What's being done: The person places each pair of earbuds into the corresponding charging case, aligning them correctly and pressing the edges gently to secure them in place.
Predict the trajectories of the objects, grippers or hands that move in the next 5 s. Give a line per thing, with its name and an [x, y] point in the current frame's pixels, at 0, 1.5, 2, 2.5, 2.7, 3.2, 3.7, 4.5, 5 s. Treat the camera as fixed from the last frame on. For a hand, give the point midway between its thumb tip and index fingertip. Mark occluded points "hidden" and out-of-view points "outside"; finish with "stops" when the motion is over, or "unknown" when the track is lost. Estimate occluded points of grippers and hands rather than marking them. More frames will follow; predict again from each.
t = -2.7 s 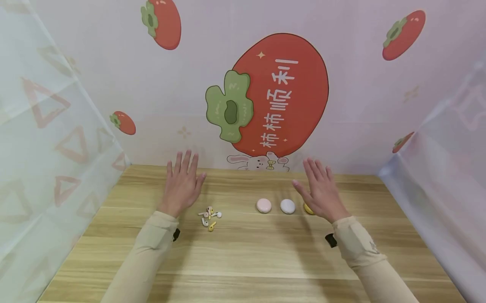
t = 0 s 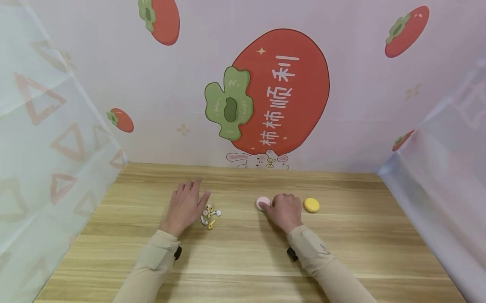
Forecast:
left hand: [204, 186] [220, 185] [222, 185] [223, 183] [224, 182] [231, 182] [243, 187] [248, 191] [250, 192]
right hand: [267, 210] [261, 205] [261, 202] [264, 199] [266, 199] [264, 196] [264, 196] [259, 198] [257, 200]

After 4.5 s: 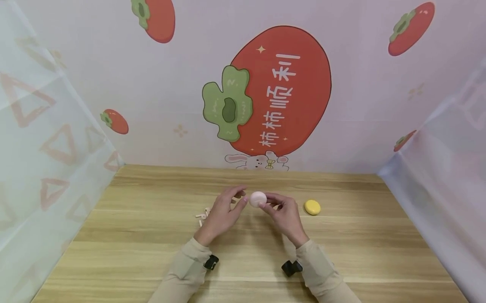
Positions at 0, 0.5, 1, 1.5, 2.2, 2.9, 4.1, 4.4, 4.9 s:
pink round charging case: [258, 199] [256, 200] [254, 202] [252, 204] [251, 204] [251, 204] [250, 204] [250, 203] [254, 200]
left hand: [248, 194] [249, 195] [249, 196] [249, 200] [249, 198] [247, 198] [245, 197] [241, 194] [229, 188]

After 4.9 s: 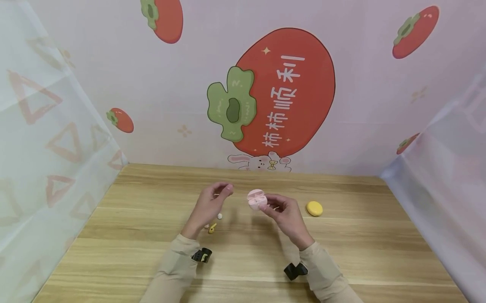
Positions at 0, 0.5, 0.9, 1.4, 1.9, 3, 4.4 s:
pink earbud: [204, 215] [204, 215] [204, 215] [204, 215] hidden [205, 214] [231, 198]
left hand: [232, 187] [223, 183] [218, 186] [210, 197] [205, 210] [207, 218] [233, 201]

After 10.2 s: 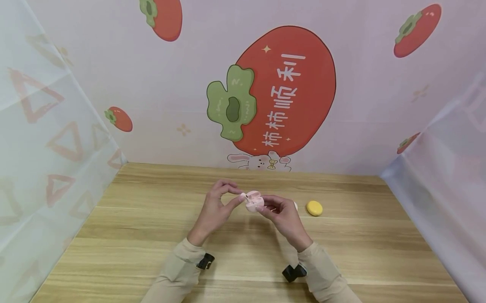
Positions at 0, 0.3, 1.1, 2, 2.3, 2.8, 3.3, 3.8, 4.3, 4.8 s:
left hand: [244, 198] [245, 198] [247, 199] [248, 202] [248, 202] [237, 193] [225, 190] [215, 196] [211, 201] [212, 207]

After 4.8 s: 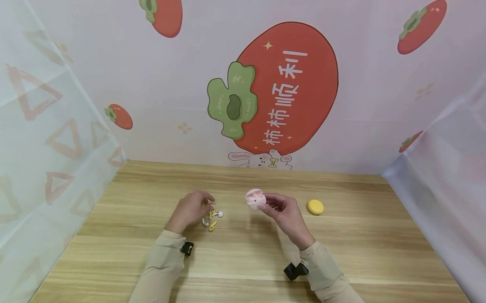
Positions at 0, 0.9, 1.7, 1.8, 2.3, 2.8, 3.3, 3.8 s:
pink earbud: hidden hidden [209, 209] [209, 209] [208, 210] [207, 210] [208, 204] [214, 197]
left hand: [213, 205] [213, 210] [210, 211] [209, 211] [207, 213] [207, 214] [210, 207] [213, 199]

